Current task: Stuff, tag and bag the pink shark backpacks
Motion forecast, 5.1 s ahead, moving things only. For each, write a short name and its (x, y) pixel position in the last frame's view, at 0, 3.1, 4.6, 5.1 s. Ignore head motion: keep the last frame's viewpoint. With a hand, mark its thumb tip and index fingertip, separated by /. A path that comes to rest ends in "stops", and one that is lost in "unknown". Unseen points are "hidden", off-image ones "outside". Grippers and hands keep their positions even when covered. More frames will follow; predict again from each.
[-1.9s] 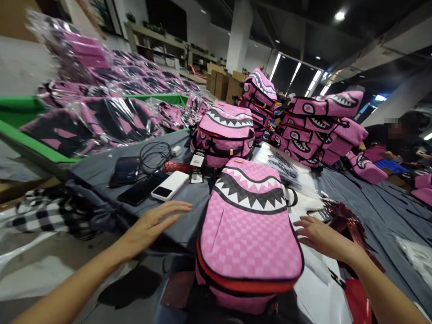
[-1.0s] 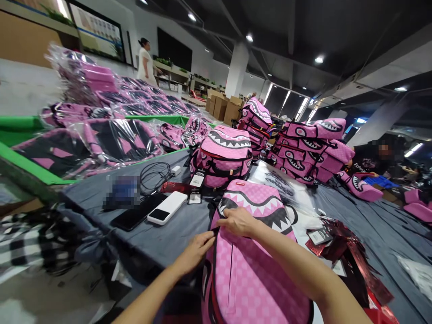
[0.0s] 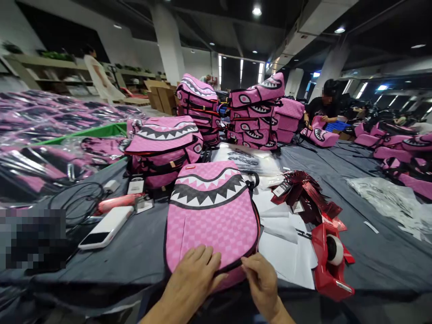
pink shark backpack: (212, 221) (202, 221) stops
white tissue paper sheet: hidden (280, 244) (221, 296) (236, 283)
left hand: (226, 270)/(223, 272) outside/(255, 281) (211, 306)/(216, 305) (216, 302)/(221, 296)
right hand: (250, 260)/(244, 257) (285, 256)/(281, 256) (237, 277)/(237, 279) (253, 251)/(256, 256)

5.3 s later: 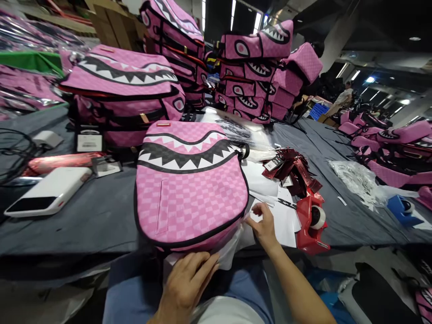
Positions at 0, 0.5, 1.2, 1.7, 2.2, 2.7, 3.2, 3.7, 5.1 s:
pink shark backpack: (191, 187) (191, 187) (194, 189) (194, 191) (187, 174) (189, 182) (188, 185) stops
white tissue paper sheet: (226, 249) (217, 254) (215, 256) (209, 258) (196, 240) (205, 242) (208, 244) (200, 259) (211, 264)
left hand: (211, 264)/(218, 256) (201, 267)/(206, 260) (201, 266)/(201, 264) (185, 264)/(194, 264) (170, 244)/(178, 232) (175, 260)/(186, 246) (181, 260)/(184, 259) (181, 273)/(180, 264) unknown
right hand: (246, 216)/(252, 218) (239, 242)/(233, 239) (235, 238)/(233, 240) (237, 239)/(233, 237) (235, 213)/(234, 215) (241, 220)/(231, 230) (235, 224)/(226, 233) (224, 240)/(215, 239) (228, 248)/(229, 250)

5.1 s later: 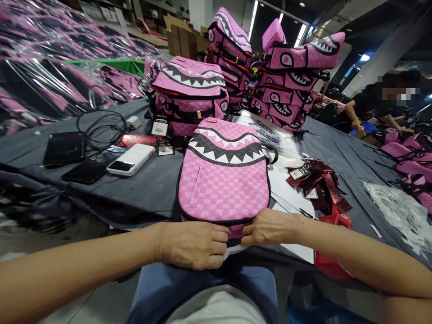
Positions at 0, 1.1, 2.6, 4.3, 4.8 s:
white tissue paper sheet: (233, 250) (225, 252) (250, 237) (259, 230) (261, 231)
right hand: (249, 240)/(249, 243) (254, 246)/(252, 246) (263, 221)/(261, 226) (354, 264)/(340, 265) (355, 267)/(353, 271)

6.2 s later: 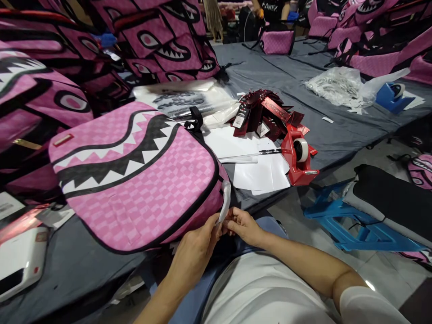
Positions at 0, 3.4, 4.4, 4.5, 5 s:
white tissue paper sheet: (224, 203) (140, 262) stops
white tissue paper sheet: hidden (250, 176) (234, 218) (233, 224) (243, 228)
right hand: (220, 222)/(224, 220) (245, 171)/(253, 175) (234, 218)/(236, 211) (232, 208)/(243, 215) (236, 231)/(223, 202)

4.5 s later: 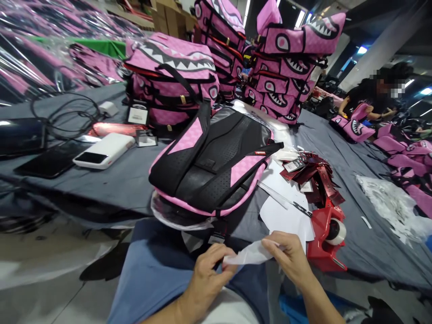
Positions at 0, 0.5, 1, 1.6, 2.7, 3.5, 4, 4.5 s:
white tissue paper sheet: (251, 255) (254, 266) (245, 241) (247, 241) (237, 223) (230, 223) (223, 226) (210, 227)
left hand: (235, 259)/(231, 263) (224, 230)/(229, 228) unknown
right hand: (264, 241)/(263, 253) (250, 264)/(247, 226) (247, 236)/(242, 228) (236, 233)/(238, 234) (221, 226)/(228, 222) (225, 222)/(224, 219) (233, 213)/(233, 219) (213, 227)/(211, 229)

